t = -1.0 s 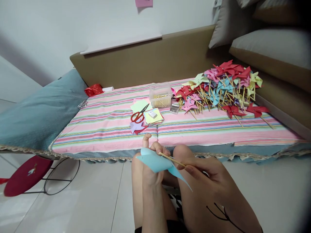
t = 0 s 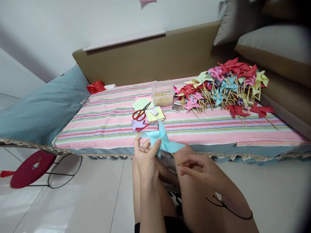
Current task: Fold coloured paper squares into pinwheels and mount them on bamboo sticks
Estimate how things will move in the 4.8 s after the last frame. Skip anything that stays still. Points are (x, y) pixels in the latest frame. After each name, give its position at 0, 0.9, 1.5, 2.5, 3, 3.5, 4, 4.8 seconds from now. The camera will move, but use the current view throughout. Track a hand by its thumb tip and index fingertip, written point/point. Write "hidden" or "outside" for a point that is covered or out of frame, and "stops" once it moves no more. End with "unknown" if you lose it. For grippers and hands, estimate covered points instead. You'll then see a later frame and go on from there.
light blue paper pinwheel on a bamboo stick: (162, 140) (171, 127) (175, 125) (174, 119) (243, 105) (236, 107) (234, 106) (234, 109)
left hand: (161, 139)/(145, 134) (171, 138)/(162, 134) (167, 134)/(166, 136) (184, 126)/(182, 127) (181, 138)/(178, 137) (180, 140)/(177, 138) (180, 139)/(178, 138) (177, 146)/(178, 142)
right hand: (179, 167)/(178, 170) (178, 155)/(175, 156) (184, 149)/(182, 150) (187, 135)/(186, 142) (249, 125)/(246, 130) (249, 124)/(248, 130) (247, 120)/(246, 126) (216, 122)/(218, 124)

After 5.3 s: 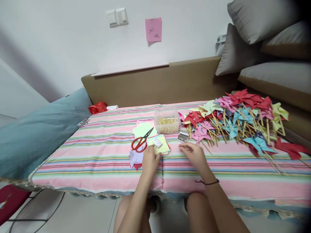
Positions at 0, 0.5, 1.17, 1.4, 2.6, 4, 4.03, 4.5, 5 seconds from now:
yellow paper square with diagonal cuts: (160, 146) (161, 144) (161, 145) (163, 141) (183, 136) (189, 136) (189, 136) (178, 144) (170, 142)
small white labelled packet: (157, 142) (156, 142) (148, 137) (149, 137) (157, 140) stops
left hand: (158, 152)/(156, 145) (159, 145)/(154, 140) (153, 136)/(150, 137) (153, 137)/(151, 137) (162, 153)/(162, 154) (158, 148)/(158, 149) (158, 148)/(158, 149) (158, 142)/(167, 148) (166, 141)/(167, 140)
right hand: (180, 147)/(179, 146) (163, 143)/(164, 140) (166, 143)/(168, 141) (169, 140)/(171, 141) (185, 138)/(188, 136) (190, 142)/(194, 139) (190, 141)/(194, 139) (182, 142)/(184, 143) (182, 137)/(181, 135)

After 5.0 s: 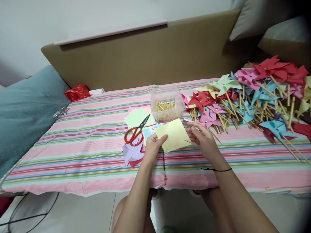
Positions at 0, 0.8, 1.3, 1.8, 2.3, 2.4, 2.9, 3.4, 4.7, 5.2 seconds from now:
yellow paper square with diagonal cuts: (173, 135) (168, 133) (169, 134) (172, 134) (172, 134) (172, 134) (172, 134) (170, 132) (174, 145) (175, 145)
left hand: (168, 135)/(169, 132) (167, 135)/(164, 132) (169, 135)/(166, 131) (173, 136)/(168, 128) (172, 132)/(166, 127) (172, 131)/(166, 127) (172, 134)/(165, 128) (171, 132)/(160, 128) (169, 134)/(162, 128) (168, 131)/(167, 131)
right hand: (190, 128)/(187, 124) (181, 135)/(179, 123) (178, 137)/(178, 136) (177, 133)/(179, 130) (176, 133)/(185, 118) (176, 133)/(185, 117) (176, 132)/(185, 116) (174, 130)/(183, 120) (175, 140)/(177, 126) (175, 141)/(177, 127)

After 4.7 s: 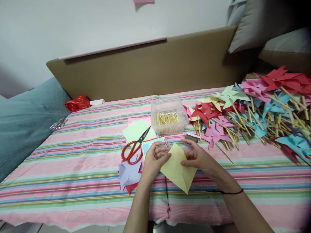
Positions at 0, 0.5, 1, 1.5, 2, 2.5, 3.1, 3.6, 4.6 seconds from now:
yellow paper square with diagonal cuts: (179, 166) (180, 167) (181, 167) (181, 168) (182, 167) (183, 165) (183, 151) (178, 153) (178, 155)
left hand: (172, 153)/(165, 145) (172, 151)/(171, 149) (175, 158)/(179, 160) (181, 163)/(177, 159) (182, 164)/(178, 159) (183, 164)/(178, 158) (176, 152)/(167, 141) (178, 149)/(164, 140) (178, 151)/(164, 142)
right hand: (180, 161)/(181, 142) (180, 162)/(181, 143) (180, 163)/(181, 144) (181, 163)/(181, 144) (181, 163)/(182, 143) (183, 164)/(183, 142) (187, 148)/(194, 137) (181, 151)/(190, 138) (180, 154)/(187, 137)

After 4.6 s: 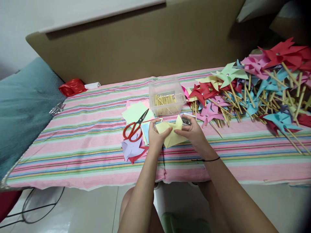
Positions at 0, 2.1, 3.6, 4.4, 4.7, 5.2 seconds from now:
yellow paper square with diagonal cuts: (173, 131) (178, 128) hidden (179, 129) stops
right hand: (174, 130)/(182, 116) (182, 126)/(190, 117) unknown

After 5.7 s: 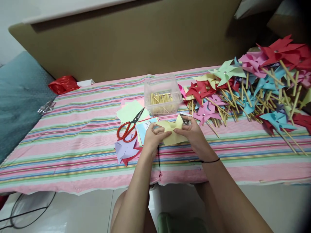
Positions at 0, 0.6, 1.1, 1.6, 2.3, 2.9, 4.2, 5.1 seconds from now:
yellow paper square with diagonal cuts: (173, 131) (173, 132) (173, 132) (173, 131) (173, 132) (171, 130) (158, 124) (166, 123)
left hand: (174, 131)/(161, 128) (174, 130)/(165, 128) (174, 130)/(166, 127) (173, 130)/(165, 126) (174, 130)/(162, 125) (171, 128)/(157, 126) (156, 123)/(149, 122) (166, 124)/(151, 125)
right hand: (174, 129)/(182, 118) (173, 129)/(182, 118) (173, 129)/(182, 117) (173, 129)/(181, 117) (173, 129)/(181, 117) (171, 128)/(181, 115) (165, 134)/(163, 130) (168, 127)/(174, 126)

